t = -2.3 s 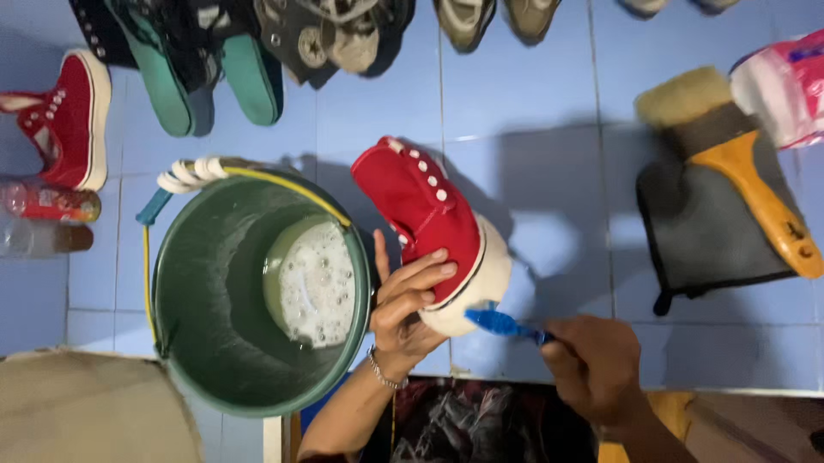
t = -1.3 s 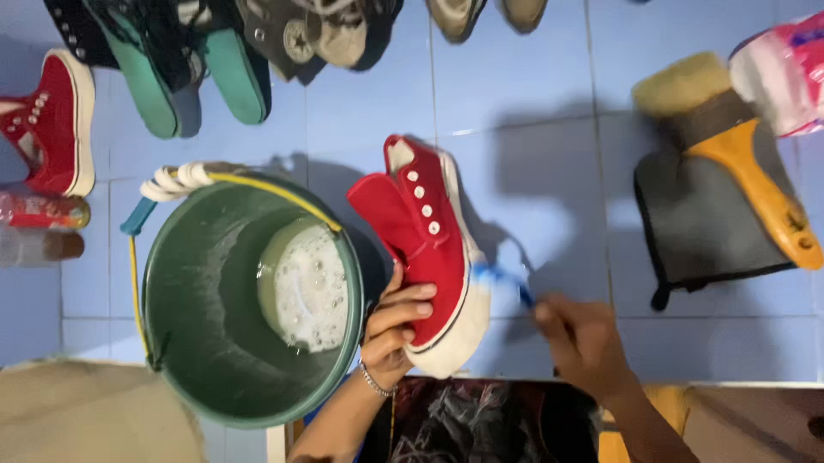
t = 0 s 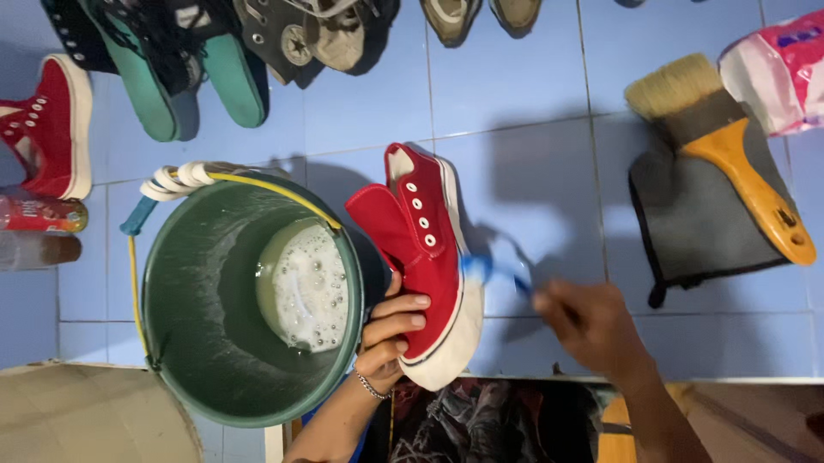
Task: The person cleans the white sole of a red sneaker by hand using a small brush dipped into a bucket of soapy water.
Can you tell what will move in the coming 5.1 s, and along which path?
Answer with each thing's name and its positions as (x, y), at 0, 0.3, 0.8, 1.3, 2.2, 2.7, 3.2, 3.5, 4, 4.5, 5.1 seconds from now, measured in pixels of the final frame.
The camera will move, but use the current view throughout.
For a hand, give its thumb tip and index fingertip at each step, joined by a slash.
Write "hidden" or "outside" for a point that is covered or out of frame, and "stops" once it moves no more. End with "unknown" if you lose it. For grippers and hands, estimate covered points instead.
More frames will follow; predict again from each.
red sneaker with white sole: (429, 265) (428, 264) (434, 251) (429, 253) (442, 245) (431, 243) (433, 230) (436, 223) (437, 211) (445, 202) (449, 200)
blue toothbrush: (510, 278) (510, 297) (515, 305) (507, 290) (529, 326) (523, 316) (536, 296) (533, 304) (546, 298) (519, 310) (498, 306)
left hand: (401, 358)/(398, 358) (395, 361)/(396, 358) (405, 344)/(405, 340) (408, 338)/(404, 340) (426, 338)/(434, 322) (425, 341)/(423, 323) (430, 303)/(423, 310) (450, 307)/(425, 292) (450, 281)/(443, 270) (468, 285)/(417, 270) (465, 289)/(416, 262)
right hand: (539, 310)/(567, 330) (543, 326)/(560, 345) (544, 337)/(527, 324) (530, 333)/(512, 333) (572, 357)/(567, 337) (561, 343)/(556, 328) (551, 333)/(534, 311) (556, 325)/(540, 301) (563, 326)/(561, 297) (545, 336)/(548, 300) (527, 330)/(533, 300)

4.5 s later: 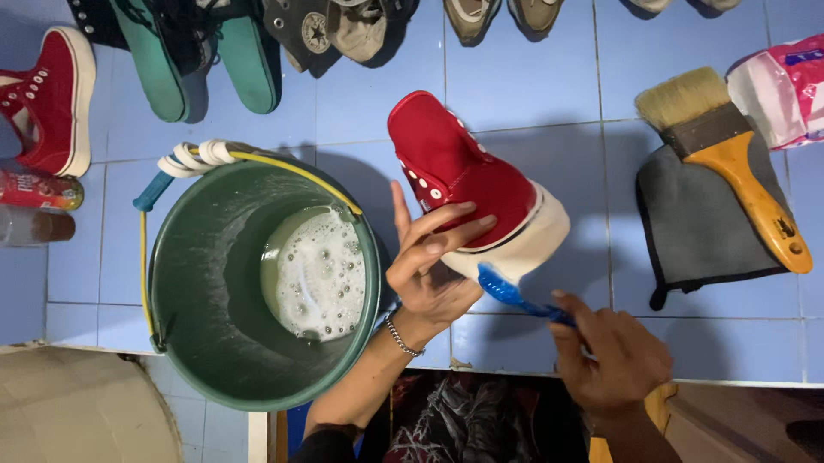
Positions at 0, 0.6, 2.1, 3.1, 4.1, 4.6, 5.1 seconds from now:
red sneaker with white sole: (476, 193) (480, 191) (447, 214) (441, 215) (461, 230) stops
blue toothbrush: (532, 306) (510, 302) (547, 286) (523, 318) (542, 298) (569, 301) (575, 318)
left hand: (493, 275)/(446, 258) (491, 279)/(445, 249) (470, 277)/(455, 267) (466, 278)/(447, 275) (455, 311)/(463, 302) (467, 305)/(464, 297) (472, 304)/(464, 294)
right hand: (558, 332)/(560, 298) (539, 327)/(545, 297) (572, 317)/(561, 304) (556, 325)/(543, 313) (599, 250)/(601, 272) (621, 245)/(609, 263) (635, 256)/(623, 284)

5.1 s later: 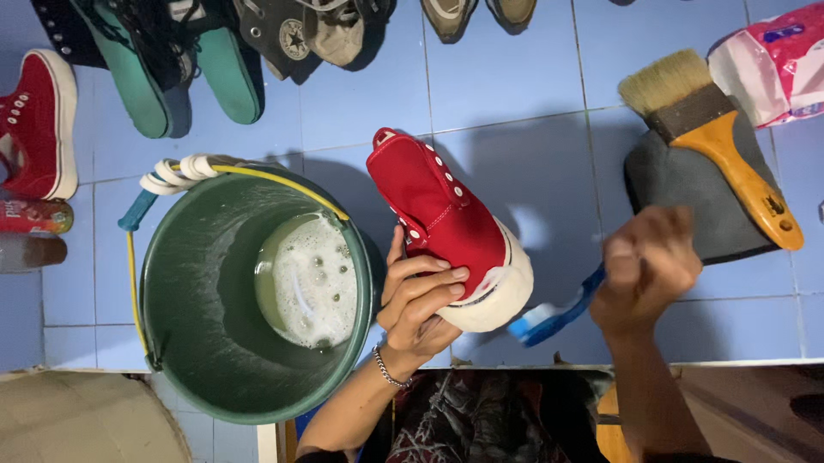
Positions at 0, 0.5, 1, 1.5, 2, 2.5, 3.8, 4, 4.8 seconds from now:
red sneaker with white sole: (455, 234) (455, 233) (449, 238) (441, 246) (434, 249) (436, 259) (439, 271) (431, 271) (451, 261)
blue toothbrush: (570, 311) (573, 309) (568, 294) (519, 301) (515, 295) (502, 269) (510, 271) (516, 277) (505, 359)
left hand: (466, 303)/(458, 293) (469, 304)/(458, 294) (469, 312)/(444, 309) (463, 326)/(435, 328) (448, 330)/(427, 334) (413, 333)/(417, 348) (411, 302)/(406, 320) (396, 294)/(395, 308) (421, 348)/(420, 349)
right hand: (627, 245)/(617, 274) (657, 256)/(638, 271) (645, 264)/(635, 226) (561, 239)/(547, 277) (563, 249)/(546, 278) (547, 263)/(537, 294) (539, 315)/(532, 300) (542, 320)/(535, 304) (545, 388)/(544, 351)

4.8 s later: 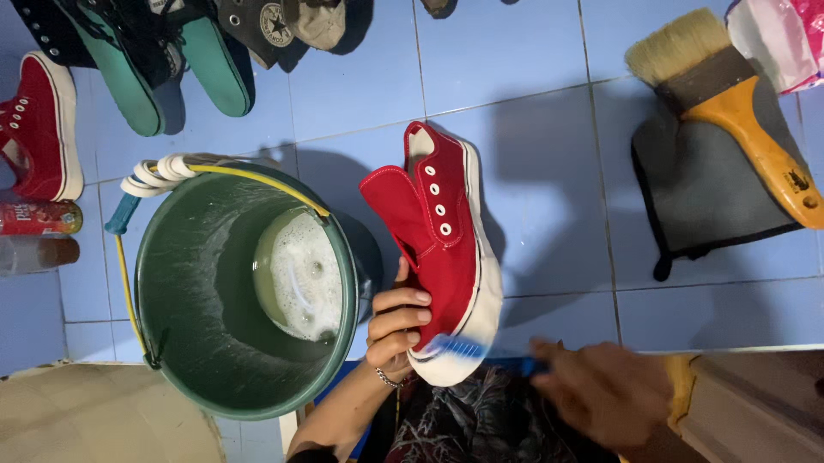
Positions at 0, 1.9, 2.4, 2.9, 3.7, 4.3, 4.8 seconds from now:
red sneaker with white sole: (442, 255) (428, 259) (424, 266) (421, 267) (420, 270) (431, 261) (436, 260)
blue toothbrush: (497, 356) (505, 274) (512, 232) (497, 267) (497, 273) (509, 338) (531, 264)
left hand: (411, 345)/(411, 346) (398, 347)/(393, 353) (374, 293)/(388, 305) (395, 280)/(428, 283) (387, 290)/(420, 295) (411, 333)/(399, 341) (414, 319)/(418, 318)
right hand: (538, 386)/(538, 347) (542, 316)/(531, 300) (539, 279)/(538, 264) (521, 315)/(519, 290) (527, 314)/(522, 298) (545, 337)/(539, 335) (549, 308)/(543, 296)

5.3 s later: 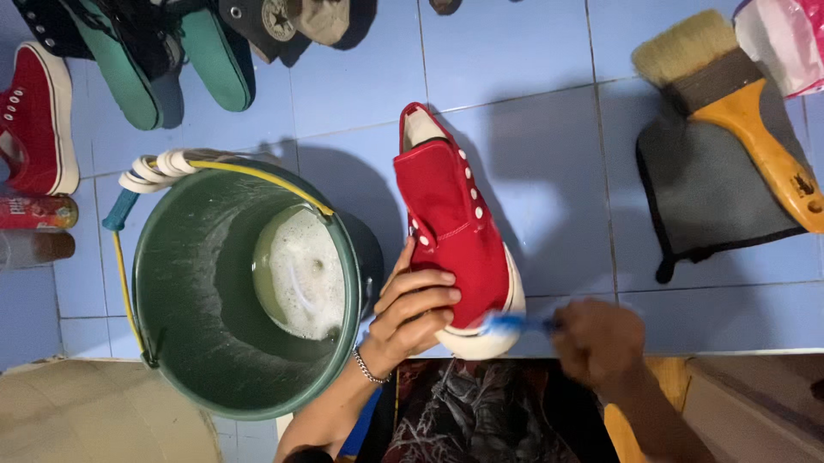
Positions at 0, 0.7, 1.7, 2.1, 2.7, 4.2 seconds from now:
red sneaker with white sole: (458, 238) (459, 206) (494, 164) (508, 125) (501, 128) (498, 154)
blue toothbrush: (529, 324) (561, 323) (658, 176) (515, 229) (606, 185) (616, 179)
left hand: (444, 330)/(453, 315) (468, 298)/(447, 276) (468, 208)/(479, 192) (505, 179)/(435, 150) (495, 175)/(486, 153) (507, 197)/(492, 174)
right hand: (562, 331)/(559, 318) (587, 346)/(574, 315) (608, 245)/(640, 192) (557, 291)/(550, 264) (641, 248)/(635, 220) (626, 249)/(637, 214)

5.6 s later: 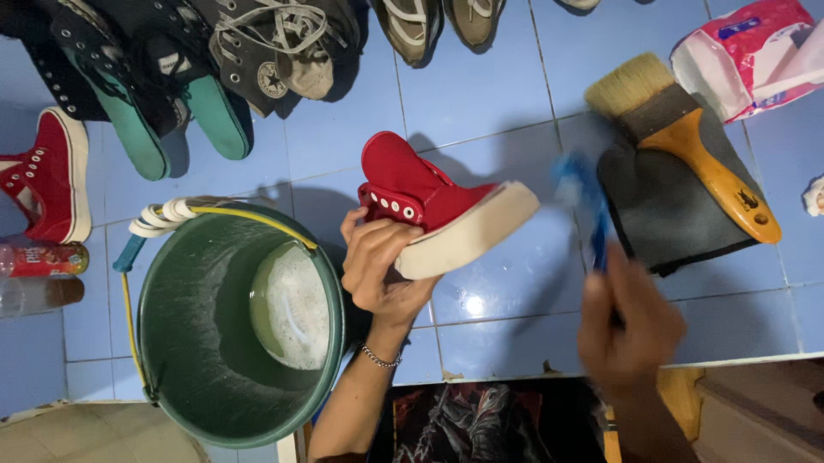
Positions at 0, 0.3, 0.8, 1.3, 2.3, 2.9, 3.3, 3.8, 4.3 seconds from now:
red sneaker with white sole: (444, 213) (440, 218) (437, 207) (438, 213) (434, 241) (433, 252) (432, 265) (432, 266) (422, 274)
blue toothbrush: (595, 216) (570, 241) (532, 262) (592, 281) (551, 323) (558, 328) (534, 290) (544, 316) (497, 280)
left hand: (446, 254)/(419, 238) (439, 257)/(417, 244) (441, 253)/(415, 238) (425, 251)/(414, 244) (425, 300)/(410, 285) (418, 301)/(409, 300) (406, 315)/(404, 308) (386, 321)/(396, 314) (400, 325)/(390, 324)
right hand: (592, 286)/(599, 249) (588, 301)/(596, 265) (572, 300)/(570, 269) (601, 302)/(607, 272) (583, 340)/(579, 314) (606, 348)/(591, 318) (564, 337)/(552, 311) (561, 354)/(549, 327) (532, 339)/(525, 316)

